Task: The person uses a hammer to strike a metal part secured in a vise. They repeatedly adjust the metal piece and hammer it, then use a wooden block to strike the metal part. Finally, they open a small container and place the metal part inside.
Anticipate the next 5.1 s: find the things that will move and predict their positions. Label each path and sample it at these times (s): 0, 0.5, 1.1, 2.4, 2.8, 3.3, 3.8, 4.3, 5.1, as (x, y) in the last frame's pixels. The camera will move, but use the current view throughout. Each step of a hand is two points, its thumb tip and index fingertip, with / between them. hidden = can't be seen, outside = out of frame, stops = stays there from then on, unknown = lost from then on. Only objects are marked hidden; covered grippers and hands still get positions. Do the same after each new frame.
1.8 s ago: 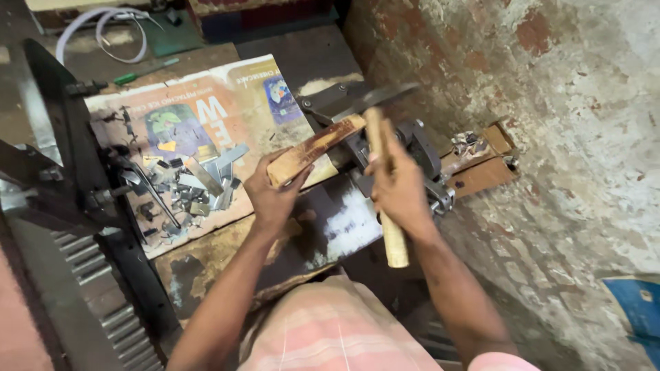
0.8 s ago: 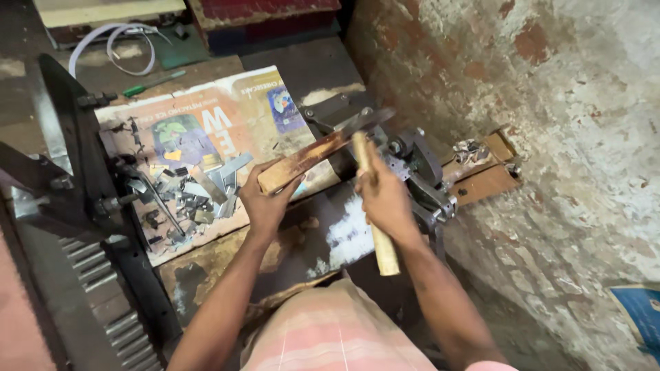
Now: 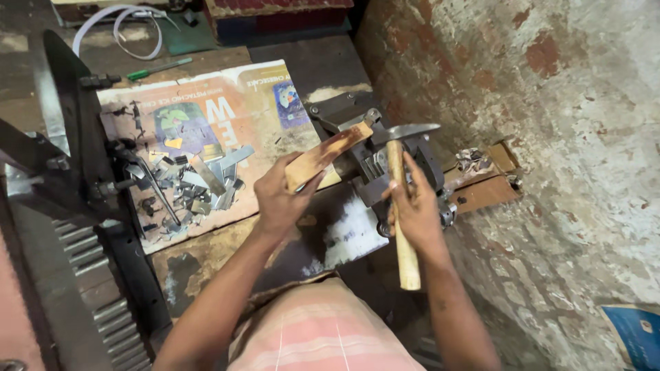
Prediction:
hammer with wooden handle: (400, 196) (376, 188) (393, 177) (368, 193) (374, 235) (306, 236) (314, 243) stops
long wooden block: (328, 155) (322, 155) (323, 157) (319, 161) (328, 154) (259, 157) (270, 158) (270, 156) (259, 158)
dark metal machine lever: (438, 255) (438, 255) (438, 255) (438, 255) (438, 255) (438, 255) (438, 255) (428, 256) (427, 270)
left hand: (319, 172)/(299, 154) (313, 177)/(293, 159) (309, 179)/(289, 165) (300, 184)/(292, 171) (307, 183)/(299, 167) (266, 178)/(248, 169) (263, 180)/(258, 176) (265, 181)/(263, 174) (261, 184)/(255, 179)
right hand: (388, 183)/(401, 152) (365, 170)/(377, 134) (382, 174)/(405, 141) (363, 178)/(384, 144) (363, 235)/(366, 210) (330, 253)/(321, 234) (401, 281)/(397, 279) (400, 269)/(408, 262) (407, 284)/(414, 286)

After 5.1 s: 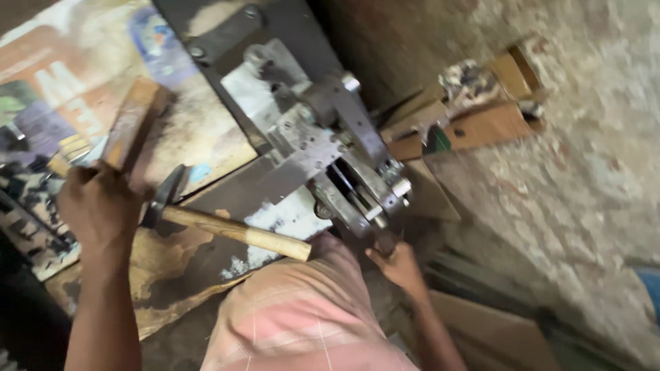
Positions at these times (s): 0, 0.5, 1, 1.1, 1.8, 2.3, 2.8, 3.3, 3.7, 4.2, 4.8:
hammer with wooden handle: (227, 228) (227, 228) (227, 228) (227, 228) (227, 228) (227, 228) (224, 242) (372, 150) (368, 115) (349, 105) (369, 98)
long wooden block: (124, 139) (104, 173) (112, 180) (110, 179) (105, 179) (103, 182) (97, 178) (94, 185) stops
steel pin with thick head: (259, 59) (259, 59) (246, 65) (244, 67) (227, 75) (207, 80) (183, 101) (206, 98) (220, 84) (222, 77) (215, 86)
dark metal machine lever: (386, 240) hidden hidden hidden (343, 238) stops
left hand: (129, 183)/(114, 181) (89, 197)/(79, 189) (77, 211)/(74, 204) (77, 207)/(72, 201) (68, 209)/(63, 203) (65, 215)/(63, 208) (64, 211)/(60, 202) (219, 132)/(186, 92) (230, 103)/(212, 77) (227, 97)/(212, 70) (227, 97)/(212, 71)
right hand: (367, 252)/(378, 251) (367, 186)/(368, 176) (205, 91)/(235, 72) (206, 89)/(241, 71) (203, 74)/(251, 70) (209, 104)/(194, 52) (173, 281)/(173, 253) (305, 165)/(311, 117) (314, 100)/(302, 79) (292, 82)/(290, 68) (320, 66)/(312, 46)

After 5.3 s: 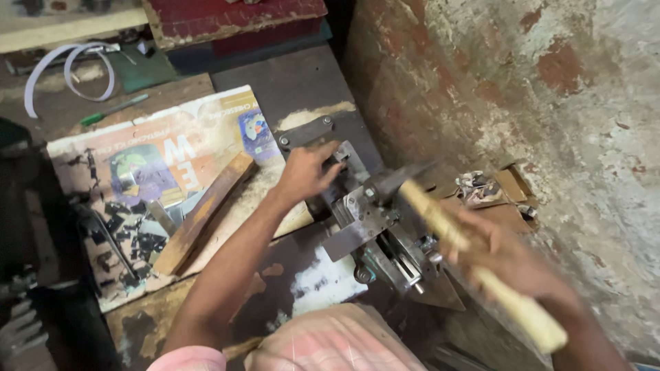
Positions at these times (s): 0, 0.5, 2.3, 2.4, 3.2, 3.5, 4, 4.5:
hammer with wooden handle: (469, 253) (290, 303) (281, 286) stops
steel pin with thick head: (340, 155) (323, 156) (335, 126) (332, 137) (220, 296) (221, 323) (218, 346) (219, 317)
small steel bushing: hidden hidden hidden hidden (198, 300) (210, 330) (201, 363) outside
left hand: (339, 168)/(336, 145) (232, 197)/(229, 186) unknown
right hand: (454, 261)/(444, 206) (287, 319)/(267, 293) (324, 138)/(345, 132) (329, 143)/(349, 135) (242, 281)/(228, 300) (236, 303)/(226, 319) (215, 322)/(202, 351) (213, 331)/(210, 339)

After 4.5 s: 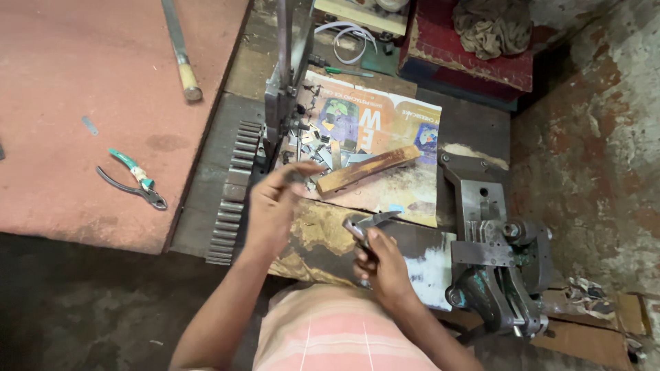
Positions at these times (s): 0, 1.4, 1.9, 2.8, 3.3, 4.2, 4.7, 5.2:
hammer with wooden handle: (379, 232) (379, 232) (379, 232) (379, 232) (379, 232) (436, 249) (554, 219) (537, 224)
steel pin with thick head: (357, 231) (339, 219) stops
small steel bushing: (296, 177) (368, 220) (502, 207) (485, 194) stops
left hand: (308, 190)/(314, 176) (347, 217)/(357, 211) (350, 217)/(348, 210) (336, 203)/(326, 192) (342, 201)/(332, 185) (336, 207)/(331, 193) (336, 210)/(329, 200) (358, 214)/(355, 200)
right hand: (371, 231)/(356, 237) (373, 224)/(372, 207) (509, 209)/(511, 196) (506, 196)/(490, 185) (502, 199)/(485, 185) (440, 256)/(437, 232) (548, 212)/(545, 222) (536, 216)/(534, 217)

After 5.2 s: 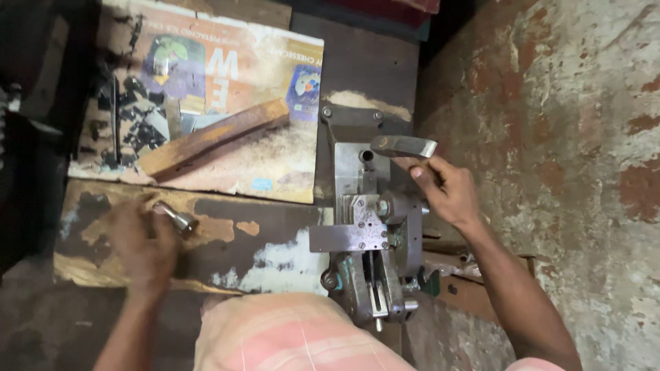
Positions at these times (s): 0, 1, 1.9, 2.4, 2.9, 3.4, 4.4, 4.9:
hammer with wooden handle: (425, 177) (456, 210) (442, 201) (432, 188) (420, 179) (420, 176) (414, 169) (411, 165)
small steel bushing: (366, 157) (361, 140) (362, 152) (364, 154) (363, 154) (360, 154) (358, 149) (358, 149)
left hand: (172, 209)/(159, 192) (369, 151)/(372, 128) (369, 162)/(366, 139) (366, 165)/(367, 145) (366, 163)/(366, 143) (360, 164)/(363, 145) (336, 165)/(326, 126) (340, 173)/(336, 152)
right hand: (416, 170)/(422, 169) (460, 192)/(443, 205) (443, 190)/(431, 203) (424, 182)/(422, 188) (411, 177)/(412, 175) (408, 174)/(410, 161) (404, 172)/(404, 152) (403, 174)/(403, 153)

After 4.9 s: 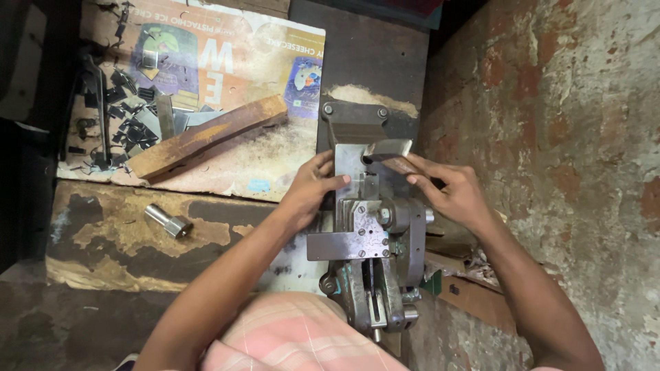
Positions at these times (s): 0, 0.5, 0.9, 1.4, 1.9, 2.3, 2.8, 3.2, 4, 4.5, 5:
hammer with wooden handle: (421, 173) (424, 174) (428, 177) (433, 182) (427, 181) (429, 246) (201, 288) (194, 237) (146, 257) stops
left hand: (345, 180)/(342, 156) (350, 179)/(356, 163) (353, 179)/(357, 163) (353, 181)/(358, 164) (355, 179)/(359, 163) (270, 235)/(228, 183) (73, 274)/(49, 250) (141, 258)/(147, 230) (68, 204)/outside (63, 180)/(19, 153) (54, 224)/outside
right hand: (412, 182)/(412, 160) (415, 182)/(415, 162) (412, 181)/(412, 160) (414, 187)/(412, 168) (413, 181)/(414, 155) (433, 195)/(418, 196) (224, 228)/(231, 227) (240, 236)/(244, 211) outside outside (53, 189)/(34, 71)

